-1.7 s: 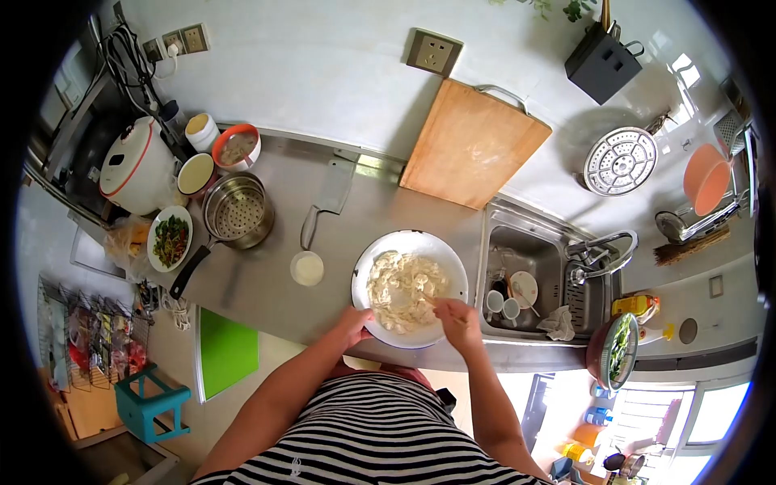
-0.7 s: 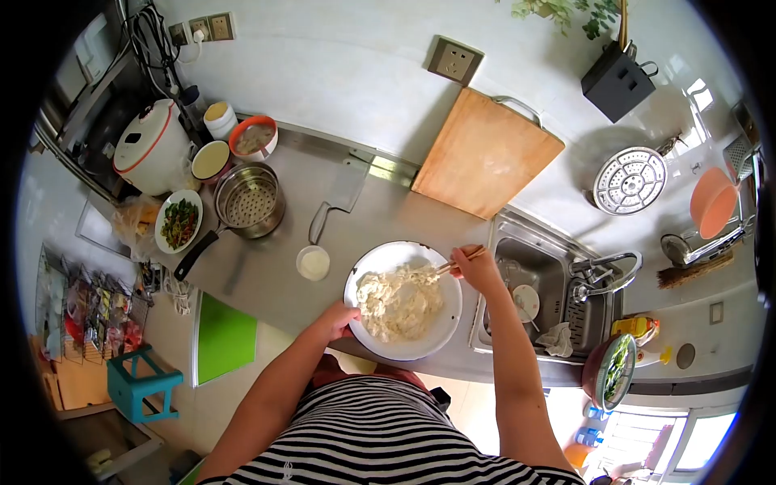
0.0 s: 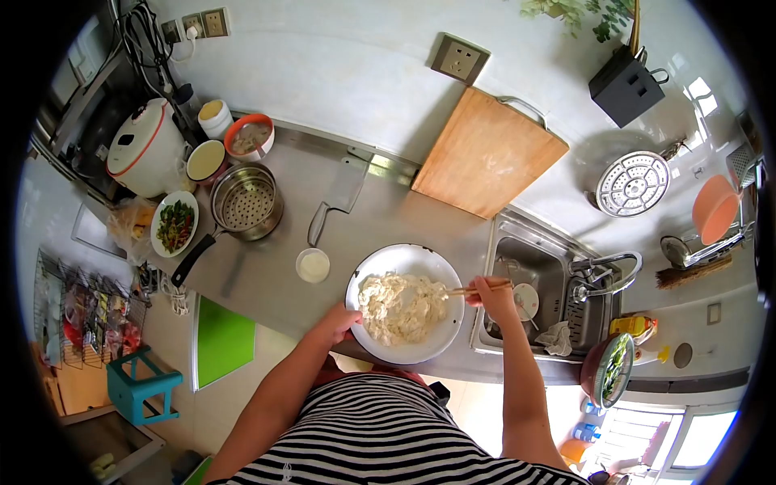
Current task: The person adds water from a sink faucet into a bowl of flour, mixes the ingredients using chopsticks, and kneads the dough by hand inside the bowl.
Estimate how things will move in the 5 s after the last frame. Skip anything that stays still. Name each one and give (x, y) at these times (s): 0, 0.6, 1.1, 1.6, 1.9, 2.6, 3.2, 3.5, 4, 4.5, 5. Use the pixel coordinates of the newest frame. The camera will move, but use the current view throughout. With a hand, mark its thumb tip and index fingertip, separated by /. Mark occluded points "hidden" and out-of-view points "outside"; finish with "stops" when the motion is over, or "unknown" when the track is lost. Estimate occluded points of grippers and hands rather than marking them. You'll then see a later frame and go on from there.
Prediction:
wooden chopstick: (473, 290) (470, 288) (479, 294) (478, 332) (479, 278) (475, 317) (455, 278) (473, 336) (477, 275) (486, 302) (484, 320)
wooden chopstick: (473, 287) (470, 286) (479, 291) (479, 330) (479, 274) (477, 314) (457, 275) (475, 333) (478, 272) (487, 300) (485, 318)
left hand: (363, 318)/(365, 312) (365, 323)/(367, 311) (368, 325)/(369, 317) (369, 325)/(368, 314) (367, 321)/(368, 316) (364, 324)/(363, 325) (365, 311)/(367, 307) (378, 325)/(381, 321) stops
right hand: (478, 278)/(471, 287) (479, 280)/(471, 286) (485, 286)/(476, 292) (485, 317)/(475, 323) (484, 268)/(477, 274) (474, 308)/(469, 308) (456, 275)/(451, 274) (477, 327)/(467, 325) (482, 269)/(474, 271) (486, 300)/(480, 302) (488, 311)/(482, 315)

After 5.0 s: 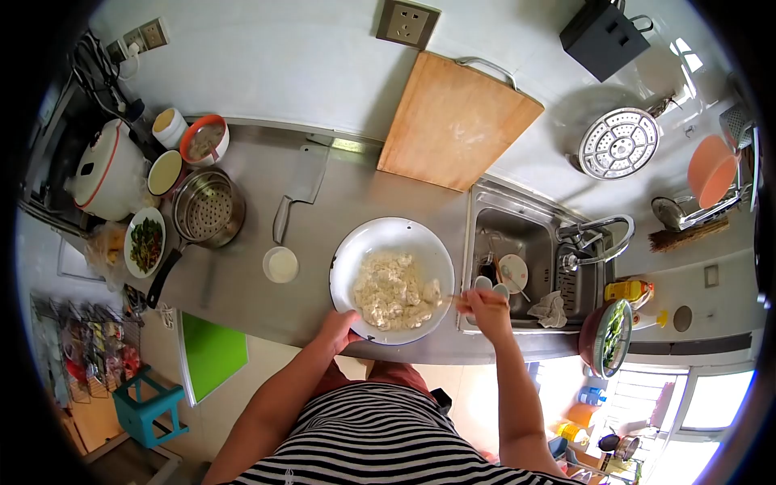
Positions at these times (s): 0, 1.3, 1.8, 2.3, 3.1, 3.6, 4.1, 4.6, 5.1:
white enamel bowl of dough: (392, 280) (391, 281) (395, 293) (395, 296) (398, 294) stops
wooden chopstick: (467, 303) (466, 307) (463, 308) (437, 287) (436, 288) (448, 283) (419, 321) (439, 310) (437, 309)
wooden chopstick: (468, 301) (467, 304) (465, 305) (438, 285) (437, 285) (449, 281) (420, 319) (440, 308) (438, 307)
left hand: (359, 315)/(361, 308) (361, 316)/(363, 310) (347, 324)/(348, 323) (353, 320)/(354, 315) (362, 324)/(364, 323) stops
right hand: (470, 293)/(464, 297) (466, 301)/(460, 300) (465, 301)/(457, 299) (431, 284)/(427, 282) (436, 278)/(428, 280) (448, 275)/(440, 277) (415, 312)/(406, 312) (436, 301)/(427, 300) (434, 300)/(425, 301)

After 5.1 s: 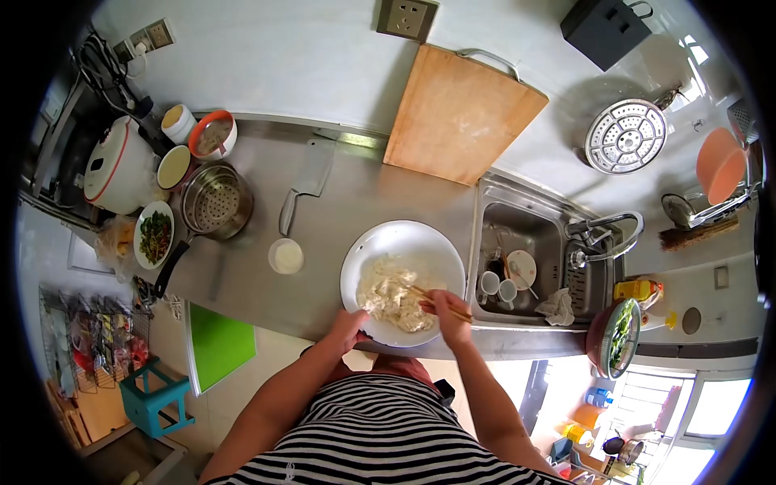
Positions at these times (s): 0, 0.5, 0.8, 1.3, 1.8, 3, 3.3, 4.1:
wooden chopstick: (440, 303) (438, 307) (457, 294) (460, 291) (425, 321) (440, 295) (457, 328) (448, 328)
wooden chopstick: (441, 301) (440, 305) (458, 291) (461, 288) (427, 319) (442, 294) (460, 327) (449, 326)
left hand: (368, 314)/(370, 313) (368, 314)/(370, 312) (367, 312)/(369, 311) (358, 297)/(355, 291) (361, 302)/(364, 295) (366, 302)/(367, 298) (365, 301)/(366, 298) (363, 298)/(364, 293)
right hand: (437, 293)/(428, 294) (436, 296)/(427, 295) (454, 282)/(448, 280) (458, 292)/(459, 284) (419, 314)/(418, 308) (435, 292)/(435, 284) (451, 323)/(451, 316) (445, 328)/(443, 321)

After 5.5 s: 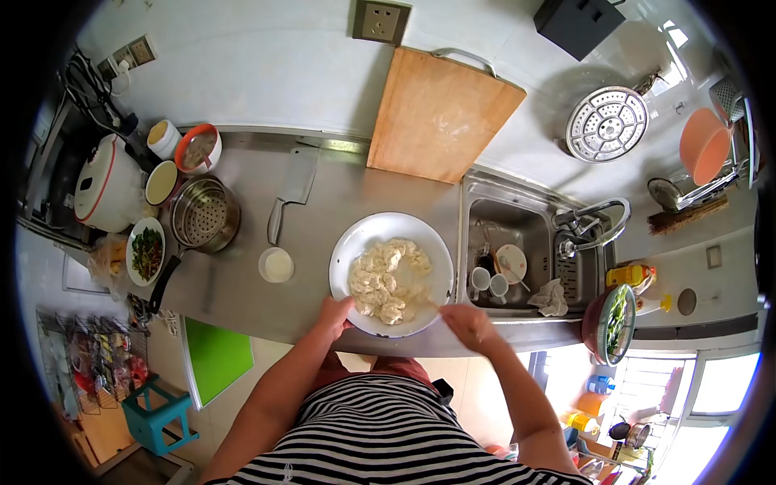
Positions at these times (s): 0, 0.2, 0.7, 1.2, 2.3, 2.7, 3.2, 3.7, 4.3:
wooden chopstick: (446, 312) (450, 295) (449, 306) (457, 325) (427, 325) (436, 312) (416, 330) (434, 307) (425, 276)
wooden chopstick: (447, 309) (452, 293) (450, 303) (458, 323) (428, 322) (438, 311) (419, 328) (435, 305) (426, 272)
right hand: (446, 320)/(444, 311) (449, 302)/(447, 294) (448, 312)/(444, 305) (453, 327)/(452, 317) (422, 324)/(421, 316) (429, 306)/(427, 297) (409, 321)/(408, 312) (428, 306)/(427, 300) (422, 263)/(413, 264)

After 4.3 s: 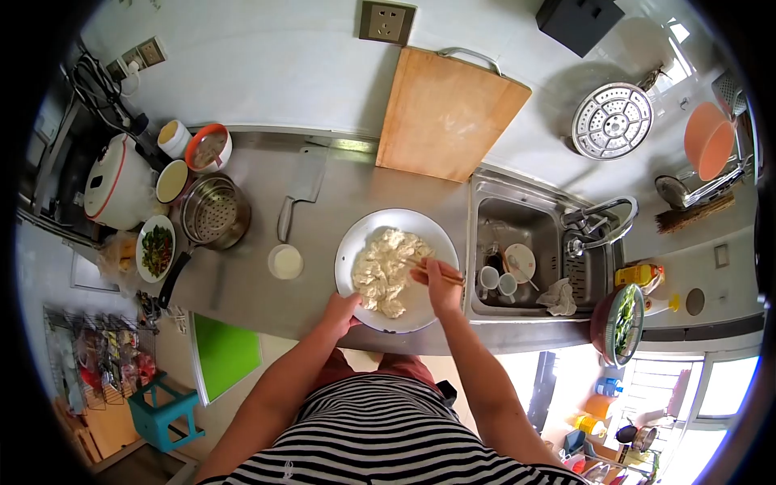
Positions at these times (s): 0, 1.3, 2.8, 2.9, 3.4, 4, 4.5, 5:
wooden chopstick: (433, 273) (425, 294) (444, 313) (432, 320) (422, 318) (374, 314) (364, 295) (373, 287)
wooden chopstick: (434, 269) (426, 290) (445, 310) (435, 319) (425, 317) (386, 299) (392, 302) (406, 282)
left hand: (362, 299)/(362, 298) (359, 297)/(359, 294) (360, 298)/(361, 296) (359, 298)/(360, 296) (340, 299)/(332, 284) (376, 313)/(381, 323) (365, 303)/(365, 316) (357, 314)/(354, 319)
right hand: (430, 260)/(421, 261) (421, 284)/(412, 286) (437, 307)/(436, 304) (425, 320)/(424, 316) (419, 316)/(421, 307) (383, 305)/(377, 310) (397, 312)/(399, 317) (410, 295)/(412, 300)

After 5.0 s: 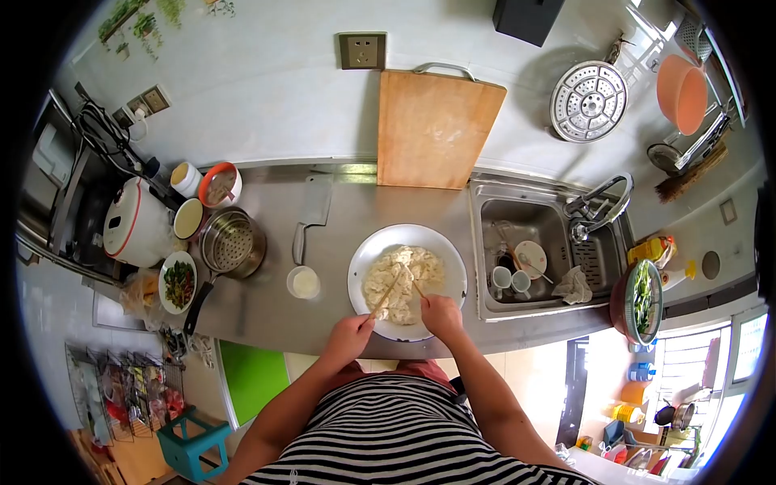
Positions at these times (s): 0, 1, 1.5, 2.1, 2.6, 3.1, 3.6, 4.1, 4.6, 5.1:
wooden chopstick: (386, 295) (377, 298) (367, 292) (362, 304) (376, 296) (378, 295) (377, 295) (380, 302) (383, 301) (377, 297)
wooden chopstick: (418, 289) (406, 298) (407, 306) (397, 305) (417, 290) (406, 303) (418, 289) (409, 290) (410, 287) (414, 297)
left hand: (373, 321)/(371, 328) (371, 312)/(370, 307) (362, 309)/(362, 309) (360, 313)/(360, 307) (354, 317)/(362, 306) (357, 318)/(363, 306) (360, 319)/(360, 311) (366, 321)/(366, 313) (370, 320)/(369, 311) (365, 314)/(366, 309)
right hand: (423, 300)/(426, 305) (414, 315)/(417, 321) (421, 324)/(424, 328) (412, 318)/(418, 322) (431, 309)/(434, 312) (421, 318)/(425, 320) (430, 306)/(433, 310) (421, 306)/(428, 311) (420, 307)/(426, 314) (426, 314)/(431, 321)

